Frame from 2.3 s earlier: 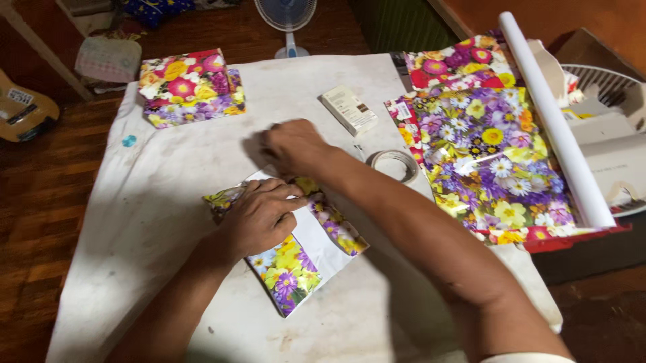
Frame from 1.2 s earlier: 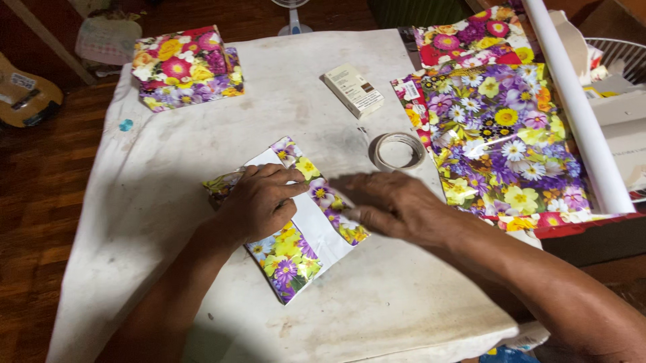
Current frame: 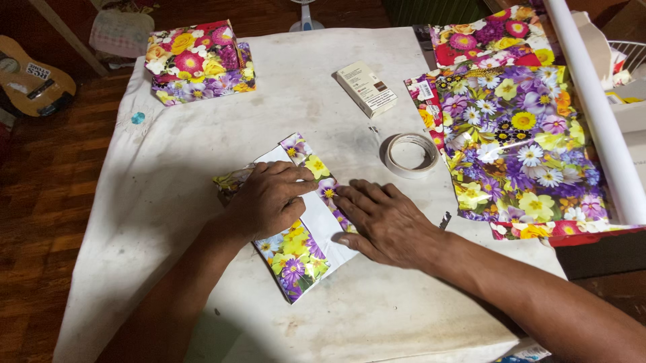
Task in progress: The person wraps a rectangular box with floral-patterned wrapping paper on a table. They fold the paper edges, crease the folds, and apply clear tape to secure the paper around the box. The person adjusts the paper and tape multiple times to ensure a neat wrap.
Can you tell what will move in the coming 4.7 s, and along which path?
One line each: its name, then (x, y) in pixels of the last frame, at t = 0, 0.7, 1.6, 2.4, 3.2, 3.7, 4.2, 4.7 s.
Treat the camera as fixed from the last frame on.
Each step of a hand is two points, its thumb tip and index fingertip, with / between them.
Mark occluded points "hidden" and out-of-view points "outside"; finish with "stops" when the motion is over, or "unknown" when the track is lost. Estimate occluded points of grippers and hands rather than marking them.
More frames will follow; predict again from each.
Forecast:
right hand: (340, 240)/(337, 197) (378, 279)/(375, 238) (310, 158)/(329, 143) (285, 131)/(310, 125) (348, 202)/(357, 185) (387, 241)/(388, 217) (327, 185)/(314, 161) (308, 156)/(291, 130)

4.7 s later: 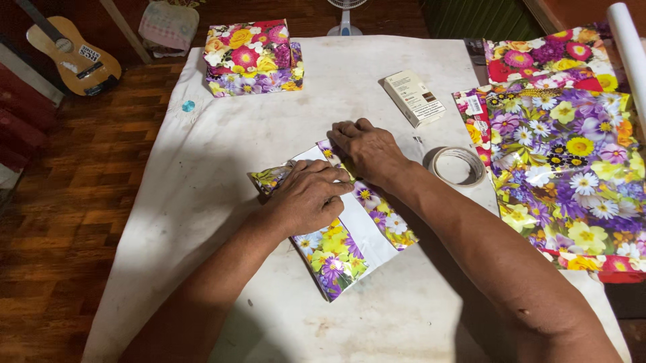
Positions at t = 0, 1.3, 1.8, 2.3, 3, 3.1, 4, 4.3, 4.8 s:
box partly wrapped in purple and yellow floral paper: (332, 217) (337, 215) (335, 205) (328, 207) stops
small metal razor blade: hidden (494, 239) (486, 242) (474, 234) (421, 193) (414, 188) (416, 208) (406, 213) (421, 207)
left hand: (336, 201)/(348, 190) (338, 200)/(352, 192) (352, 198)/(348, 189) (348, 195)/(345, 191) (365, 180)/(366, 169) (370, 188)/(373, 173) (369, 193)/(383, 175) (370, 192)/(385, 177) (368, 190)/(373, 191)
right hand: (347, 158)/(333, 131) (519, 261)/(503, 226) (496, 252)/(488, 232) (489, 246)/(485, 230) (416, 192)/(417, 189) (421, 192)/(416, 187) (429, 213)/(418, 205) (415, 219)/(401, 208) (422, 214)/(419, 223)

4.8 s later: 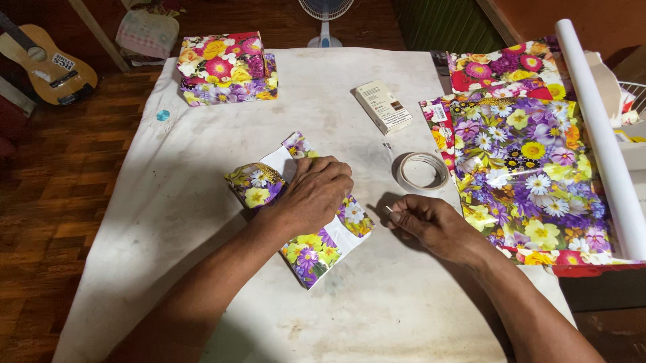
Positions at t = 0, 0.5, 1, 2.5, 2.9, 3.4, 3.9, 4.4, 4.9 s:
small metal razor blade: (389, 210) (389, 227) (382, 233) (380, 225) (380, 225) (383, 222) stops
left hand: (340, 195)/(345, 196) (343, 192)/(347, 191) (344, 191)/(346, 188) (345, 191)/(346, 188) (345, 191)/(346, 188) (345, 191)/(345, 189) (344, 190)/(343, 189) (343, 190)/(346, 188) (346, 197)/(352, 171)
right hand: (391, 217)/(390, 225) (402, 230)/(397, 236) (394, 237)/(390, 233) (388, 230)/(391, 226) (391, 229)/(390, 222) (393, 229)/(392, 224) (396, 227)/(394, 223) (398, 226)/(395, 224) (395, 227)/(389, 226)

